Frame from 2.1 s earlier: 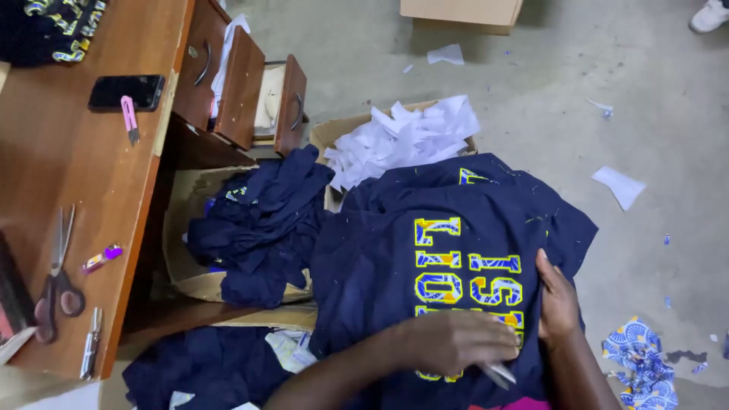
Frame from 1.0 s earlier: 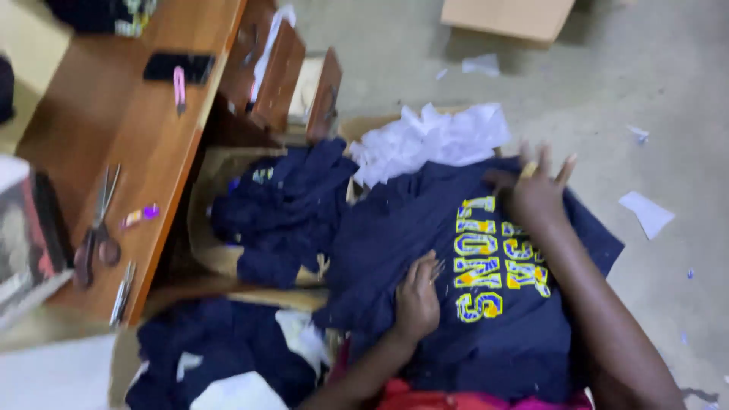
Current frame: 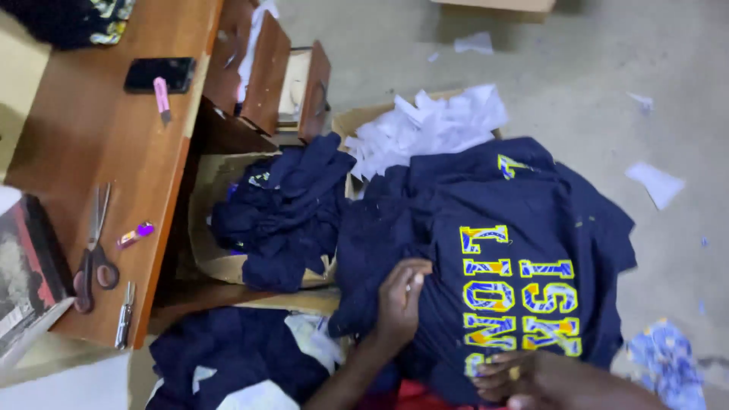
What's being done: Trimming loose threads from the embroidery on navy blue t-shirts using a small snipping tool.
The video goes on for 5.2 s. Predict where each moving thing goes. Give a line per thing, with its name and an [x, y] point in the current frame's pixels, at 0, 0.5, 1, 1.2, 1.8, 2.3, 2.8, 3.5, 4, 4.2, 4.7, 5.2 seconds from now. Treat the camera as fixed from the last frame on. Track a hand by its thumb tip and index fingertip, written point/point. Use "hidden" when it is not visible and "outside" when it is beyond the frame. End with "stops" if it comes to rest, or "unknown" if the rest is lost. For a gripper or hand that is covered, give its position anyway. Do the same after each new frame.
small red-handled thread snips: [410, 285] [436, 287] [496, 346] [415, 331] [404, 311] [412, 280] [456, 299] [468, 289] stops
left hand: [416, 274]/[429, 272] [463, 292]/[483, 280] [488, 342]/[509, 321] [436, 325]/[451, 323] [421, 291]/[428, 290] [405, 278]/[418, 268] [457, 316]/[453, 288] [464, 302]/[463, 281] [461, 301]/[457, 279] [459, 297]/[458, 275] [463, 300]/[466, 282] [464, 299]/[462, 279]
right hand: [510, 403]/[480, 382] outside/[502, 399] [497, 401]/[493, 393] [549, 365]/[533, 366] [601, 308]/[575, 295] [513, 343]/[501, 334] [502, 324]/[499, 301] [507, 296]/[485, 288] [510, 290]/[484, 279] [516, 295]/[497, 284] [521, 290]/[490, 276] [522, 291]/[494, 273]

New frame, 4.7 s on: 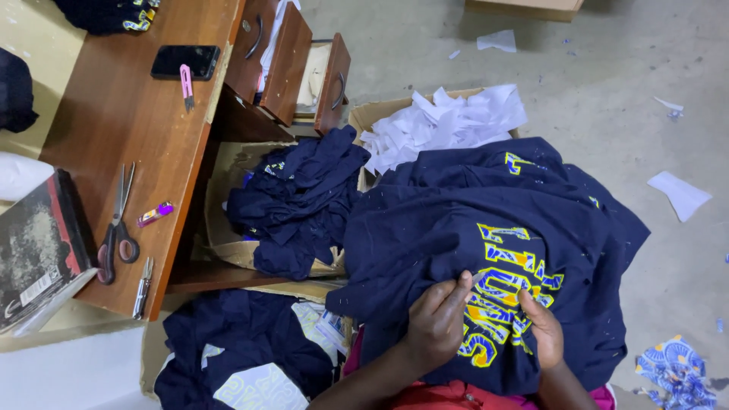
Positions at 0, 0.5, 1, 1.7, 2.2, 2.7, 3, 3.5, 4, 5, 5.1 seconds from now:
left hand: [462, 295]/[467, 277] [464, 294]/[463, 274] [460, 293]/[460, 271] [462, 286]/[466, 267] [461, 288]/[479, 280] [467, 286]/[478, 275] [463, 286]/[485, 281] [464, 285]/[481, 277] [461, 283]/[476, 275] [469, 285]/[486, 278] [463, 284]/[486, 280]
right hand: [522, 290]/[493, 275] [523, 291]/[497, 272] [523, 300]/[517, 286] [525, 298]/[519, 283] [521, 286]/[504, 271] [520, 281]/[504, 273] [520, 297]/[512, 279] [522, 282]/[506, 269] [528, 300]/[521, 279] [518, 299]/[511, 279] [516, 304]/[511, 281]

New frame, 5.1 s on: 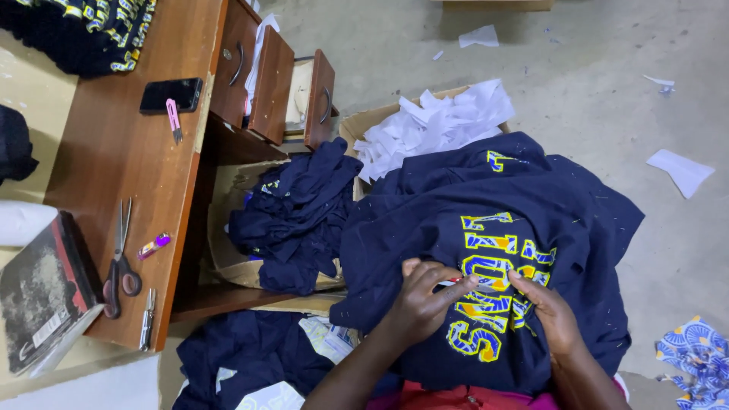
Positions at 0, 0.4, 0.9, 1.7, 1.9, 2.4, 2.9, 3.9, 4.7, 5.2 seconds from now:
small red-handled thread snips: [461, 281] [461, 279] [468, 282] [461, 268] [472, 279] [476, 298] [471, 294] [471, 293] [475, 293] [463, 296]
left hand: [454, 286]/[475, 280] [457, 284]/[475, 279] [463, 287]/[475, 277] [462, 272]/[467, 258] [469, 284]/[475, 269] [475, 304]/[483, 289] [465, 297]/[478, 289] [468, 300]/[479, 289] [464, 301]/[480, 289] [463, 298]/[471, 288]
right hand: [516, 299]/[508, 277] [519, 299]/[513, 275] [519, 272]/[505, 256] [512, 335]/[493, 298] [522, 299]/[507, 281] [531, 283]/[523, 265] [527, 305]/[519, 281] [526, 287]/[518, 272] [529, 302]/[517, 282] [530, 302]/[518, 282]

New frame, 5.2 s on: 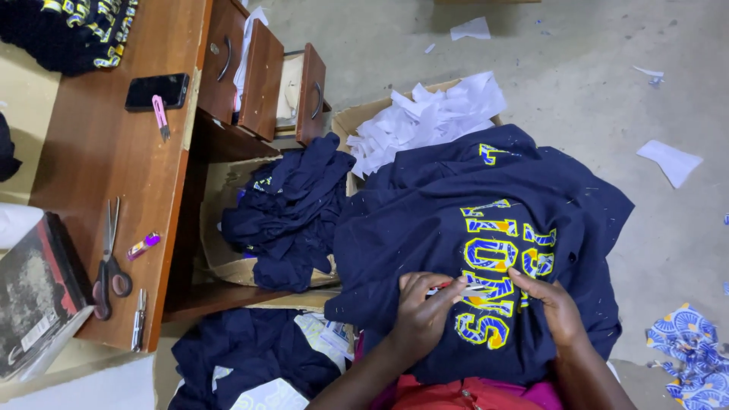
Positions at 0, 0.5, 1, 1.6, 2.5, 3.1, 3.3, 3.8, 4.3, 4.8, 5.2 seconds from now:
small red-handled thread snips: [457, 289] [463, 285] [460, 285] [455, 292] [440, 292] [445, 289] [446, 287] [436, 307] [443, 303] stops
left hand: [457, 291]/[464, 281] [457, 290]/[470, 282] [455, 291]/[470, 281] [454, 295]/[463, 284] [437, 296]/[442, 283] [441, 293]/[451, 283] [446, 291]/[456, 285] [433, 312]/[441, 301] [446, 309]/[449, 295] [446, 305]/[449, 293] [444, 303]/[451, 294]
right hand: [524, 293]/[511, 274] [521, 292]/[509, 275] [524, 291]/[509, 276] [523, 290]/[513, 272] [523, 271]/[505, 263] [518, 275]/[502, 264] [515, 274]/[496, 264] [514, 270]/[498, 262] stops

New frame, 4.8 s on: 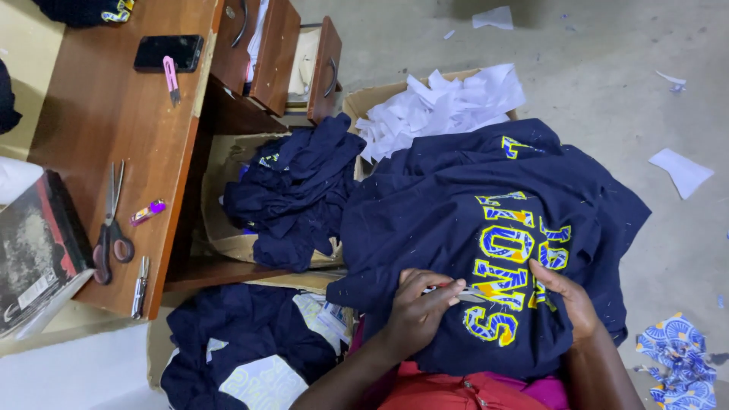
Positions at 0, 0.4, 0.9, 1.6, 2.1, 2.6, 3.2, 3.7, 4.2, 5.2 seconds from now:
small red-handled thread snips: [456, 292] [457, 290] [468, 295] [472, 297] [464, 293] [467, 294] [465, 291] stops
left hand: [456, 295]/[461, 283] [454, 293]/[464, 284] [466, 300]/[477, 290] [467, 296]/[478, 292] [463, 298]/[470, 287] [467, 299]/[475, 287] [463, 299]/[472, 286] [462, 300]/[470, 286] [458, 300]/[460, 283] [466, 303]/[470, 287]
right hand: [531, 264]/[507, 255] [531, 264]/[509, 256] [529, 263]/[513, 254] [531, 277]/[525, 259] [526, 263]/[509, 254] [530, 284]/[522, 262] [526, 288]/[521, 264] [526, 266]/[513, 255] [526, 268]/[514, 256] [523, 290]/[518, 264]

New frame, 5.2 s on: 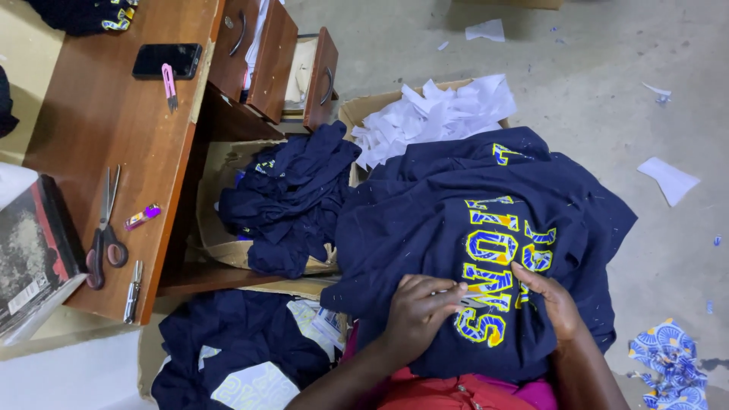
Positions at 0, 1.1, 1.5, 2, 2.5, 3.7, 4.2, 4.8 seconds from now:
small red-handled thread snips: [459, 292] [464, 299] [464, 313] [474, 302] [473, 304] [476, 304] [469, 305] [464, 308]
left hand: [462, 306]/[466, 290] [463, 303]/[468, 296] [461, 319]/[466, 310] [469, 311]/[475, 293] [468, 312]/[475, 300] [473, 317]/[481, 312] [470, 317]/[482, 310] [462, 316]/[470, 302]
right hand: [518, 294]/[513, 268] [523, 297]/[517, 271] [513, 270]/[501, 260] [519, 284]/[509, 267] [516, 298]/[509, 274] [524, 293]/[506, 282] [515, 302]/[508, 279] [515, 305]/[510, 279]

